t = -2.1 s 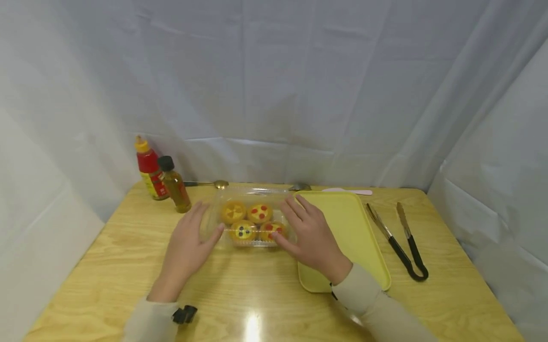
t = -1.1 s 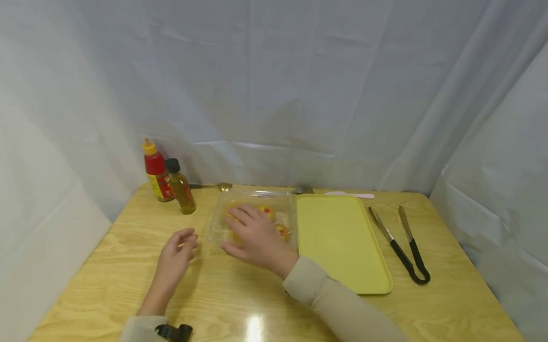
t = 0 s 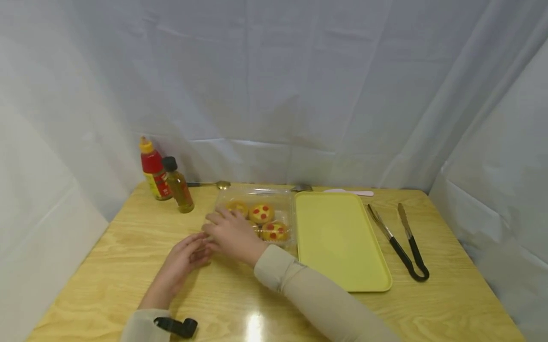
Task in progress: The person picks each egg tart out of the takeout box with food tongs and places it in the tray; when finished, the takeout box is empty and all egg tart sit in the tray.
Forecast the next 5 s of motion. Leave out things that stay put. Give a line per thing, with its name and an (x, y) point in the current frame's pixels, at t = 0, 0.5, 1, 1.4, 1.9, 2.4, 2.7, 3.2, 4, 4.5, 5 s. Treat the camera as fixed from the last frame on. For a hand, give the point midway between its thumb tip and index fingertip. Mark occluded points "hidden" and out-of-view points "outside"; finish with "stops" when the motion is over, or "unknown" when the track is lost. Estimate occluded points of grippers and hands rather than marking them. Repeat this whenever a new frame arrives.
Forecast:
right hand: (201, 237) (201, 237) (202, 236) (201, 235) (203, 229) (212, 226) (219, 227) (235, 226) (260, 227) (273, 227) (276, 225)

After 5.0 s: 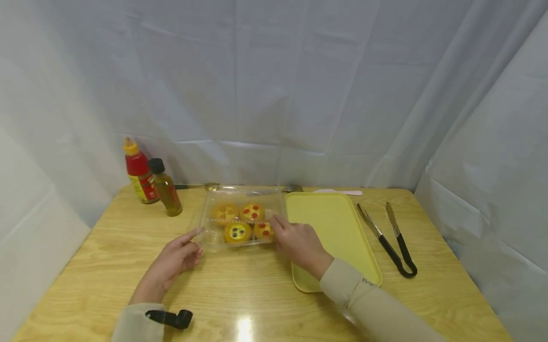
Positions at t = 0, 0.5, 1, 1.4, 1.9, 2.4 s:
clear plastic takeout box with hinged lid: (243, 214) (243, 212) (245, 209) (245, 206) (244, 200) (245, 197)
right hand: (269, 226) (278, 213) (270, 203) (272, 189) (274, 172) (277, 162)

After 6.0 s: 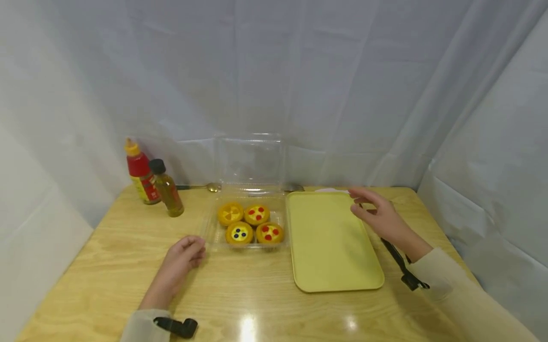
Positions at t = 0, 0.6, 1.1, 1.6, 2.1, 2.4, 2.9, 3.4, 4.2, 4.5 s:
metal food tongs with black handles: (393, 242) (393, 242) (393, 242) (390, 237) (394, 233) (392, 226) (371, 221) (350, 215) (299, 212) (287, 212)
right hand: (340, 198) (366, 216) (375, 220) (377, 227) (384, 225) (378, 222) (358, 217) (336, 212) (287, 212) (273, 212)

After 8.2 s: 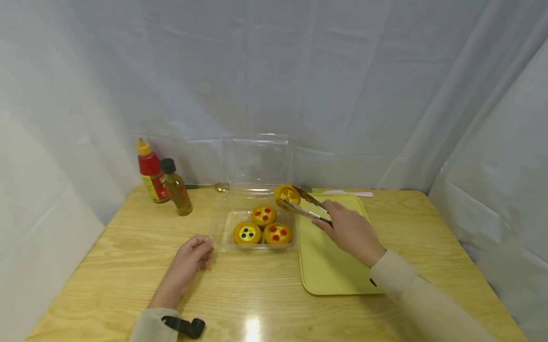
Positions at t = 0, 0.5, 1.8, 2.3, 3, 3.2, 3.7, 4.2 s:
metal food tongs with black handles: (321, 213) (344, 218) (345, 218) (333, 213) (308, 219) (304, 222) (300, 222) (297, 222)
egg tart with orange fruit topping: (287, 197) (311, 201) (312, 205) stops
right hand: (310, 216) (332, 221) (332, 217) (323, 213) (299, 220) (294, 221) (289, 224) (286, 225)

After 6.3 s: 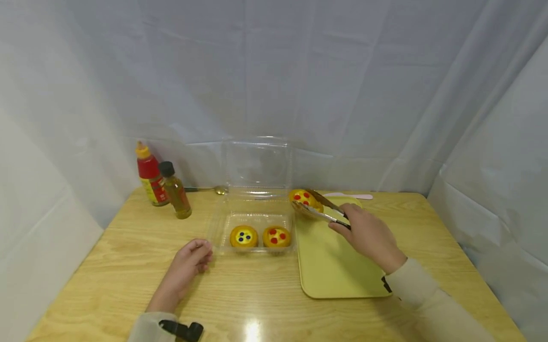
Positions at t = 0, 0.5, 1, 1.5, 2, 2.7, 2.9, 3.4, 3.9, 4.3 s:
metal food tongs with black handles: (339, 217) (359, 215) (370, 219) (369, 222) (372, 222) (354, 222) (348, 221) (332, 226) (312, 231) (299, 234)
egg tart with red berries: (302, 199) (325, 198) (340, 205) stops
right hand: (325, 219) (346, 221) (356, 222) (355, 223) (356, 221) (342, 224) (337, 222) (320, 223) (298, 231) (286, 233)

